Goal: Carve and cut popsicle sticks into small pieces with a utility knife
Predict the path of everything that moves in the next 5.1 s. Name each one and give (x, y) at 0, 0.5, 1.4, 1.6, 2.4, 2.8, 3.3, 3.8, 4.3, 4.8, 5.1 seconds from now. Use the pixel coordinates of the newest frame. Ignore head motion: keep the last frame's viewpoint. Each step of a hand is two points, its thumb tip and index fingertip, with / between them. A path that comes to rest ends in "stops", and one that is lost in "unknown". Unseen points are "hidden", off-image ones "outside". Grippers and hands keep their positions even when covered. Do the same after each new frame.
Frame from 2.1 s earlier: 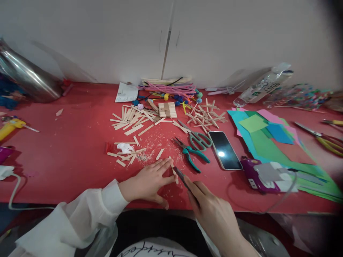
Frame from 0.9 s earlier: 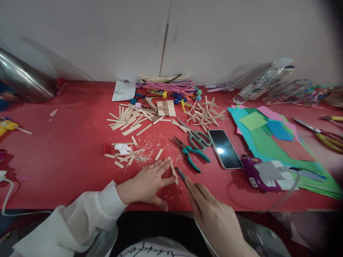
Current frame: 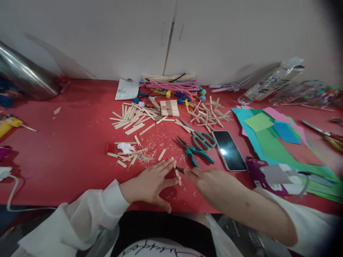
green utility knife: (184, 171) (199, 175) (198, 186) (200, 196) (215, 198) (197, 123) (186, 130) (184, 133) (180, 134) stops
notched wooden popsicle stick: (177, 172) (176, 172) (177, 172) (178, 173) (171, 170) (173, 129) (174, 134) (172, 139) (170, 139) stops
left hand: (172, 217)/(179, 181) (172, 213)/(180, 178) (173, 210)/(180, 179) (173, 211)/(181, 179) (167, 167)/(164, 169) (173, 133)/(172, 136) (171, 137)/(171, 140) (172, 142)/(170, 143) (165, 141)/(167, 144) (164, 139)/(167, 141) (163, 140)/(166, 142)
right hand: (203, 182)/(187, 177) (197, 177)/(185, 176) (196, 186)/(188, 177) (200, 198)/(194, 185) (216, 203)/(215, 181) (188, 126)/(186, 129) (177, 130)/(177, 133) (175, 134)/(177, 137) (175, 136)/(179, 141) stops

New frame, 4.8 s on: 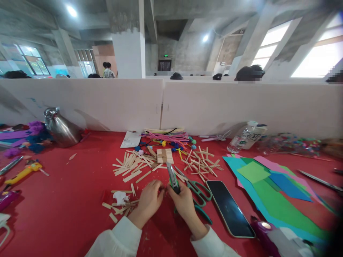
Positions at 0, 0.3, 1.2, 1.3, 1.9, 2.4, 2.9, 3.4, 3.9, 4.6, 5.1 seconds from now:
green utility knife: (174, 183) (174, 183) (170, 187) (170, 187) (172, 185) (176, 186) (168, 194) (167, 194) (166, 192) (173, 192) (172, 198)
notched wooden popsicle stick: (165, 188) (164, 188) (163, 186) (163, 187) (161, 182) (164, 186) (159, 192) (159, 192) (159, 192) (161, 194) (162, 196)
left hand: (161, 189)/(163, 192) (160, 189)/(162, 192) (161, 184)/(160, 188) (160, 184)/(160, 188) (160, 183)/(160, 189) (164, 186)/(162, 188) (160, 192)/(162, 193) (160, 192)/(160, 195) (158, 194)/(155, 197) (157, 186)/(155, 194) (167, 196)/(167, 195)
right hand: (169, 185)/(172, 191) (168, 185)/(172, 191) (161, 190)/(165, 192) (161, 190)/(165, 192) (164, 188)/(167, 191) (166, 189)/(168, 189) (167, 198)/(167, 199) (163, 200)/(163, 199) (157, 202)/(163, 200) (163, 198)/(167, 196) (162, 205)/(164, 200)

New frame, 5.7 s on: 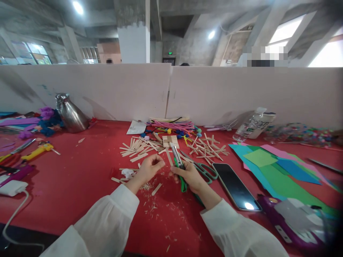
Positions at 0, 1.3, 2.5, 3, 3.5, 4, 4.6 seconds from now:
green utility knife: (180, 165) (175, 169) (179, 175) (179, 176) stops
notched wooden popsicle stick: (162, 162) (166, 170) (161, 155) (163, 155) (163, 154) (161, 157) (162, 156)
left hand: (165, 163)/(162, 166) (168, 173)/(168, 172) (163, 163)/(162, 167) stops
right hand: (169, 169)/(174, 169) (165, 177)/(168, 176) (179, 176)/(171, 160) (181, 179)/(172, 163) (172, 178)/(169, 163) (176, 178)/(170, 163) (178, 180)/(171, 164)

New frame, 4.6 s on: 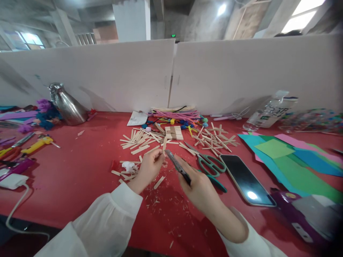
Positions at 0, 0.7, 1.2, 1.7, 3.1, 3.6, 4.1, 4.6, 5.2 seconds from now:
green utility knife: (181, 171) (184, 171) (181, 171) (181, 174) (185, 163) (188, 160) (183, 167) (181, 169) (180, 168)
notched wooden popsicle stick: (164, 148) (163, 147) (162, 147) (163, 148) (168, 159) (167, 155) (166, 148) stops
left hand: (167, 154)/(166, 160) (168, 153)/(168, 158) (167, 154)/(168, 159) (167, 155)/(167, 163) (166, 154)/(165, 151) (161, 155)/(162, 160) (159, 153)/(159, 157) stops
right hand: (182, 174)/(174, 157) (177, 169)/(174, 154) (181, 173)/(173, 156) (178, 176)/(171, 158) (178, 168)/(182, 165) (182, 163)/(182, 156) (181, 168)/(177, 163) (178, 170)/(175, 166) (172, 169)/(177, 174)

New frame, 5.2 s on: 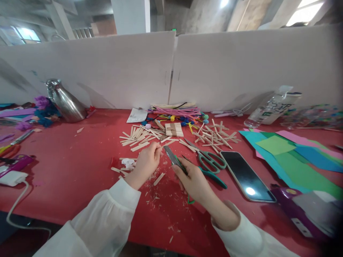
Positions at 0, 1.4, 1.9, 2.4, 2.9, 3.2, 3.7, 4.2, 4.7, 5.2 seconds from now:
green utility knife: (180, 165) (181, 165) (182, 163) (181, 164) (182, 174) (184, 162) (183, 163) (182, 164) (182, 175) (181, 164)
left hand: (159, 149)/(160, 154) (159, 147)/(160, 155) (164, 148)/(165, 155) (162, 151)/(164, 154) (163, 150)/(164, 155) (165, 148)/(164, 154) (167, 148)/(167, 156) (166, 149)/(166, 156) (165, 151)/(167, 155) (167, 149)/(166, 154)
right hand: (172, 165)/(177, 171) (176, 165)/(179, 169) (178, 165)/(177, 166) (176, 166)/(177, 169) (174, 164)/(178, 171) (179, 162)/(183, 169) (178, 165)/(176, 165) (179, 166)/(177, 164) (174, 164)/(178, 171) (177, 165)/(180, 170)

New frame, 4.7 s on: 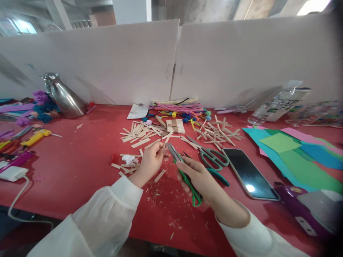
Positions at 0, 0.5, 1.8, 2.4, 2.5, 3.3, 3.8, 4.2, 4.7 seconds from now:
green utility knife: (184, 172) (183, 161) (183, 163) (182, 166) (181, 166) (175, 165) (175, 164) (180, 167) (178, 167)
notched wooden popsicle stick: (166, 141) (165, 140) (165, 150) (163, 153) stops
left hand: (166, 148)/(168, 152) (169, 146)/(167, 151) (168, 145)/(168, 151) (162, 143)/(161, 152) stops
right hand: (176, 161)/(179, 168) (178, 162)/(181, 167) (181, 166)/(177, 162) (181, 169)/(177, 166) (181, 169)/(177, 166) (180, 173)/(177, 166) (183, 172)/(179, 165) (181, 170)/(178, 167) (178, 171)/(176, 171)

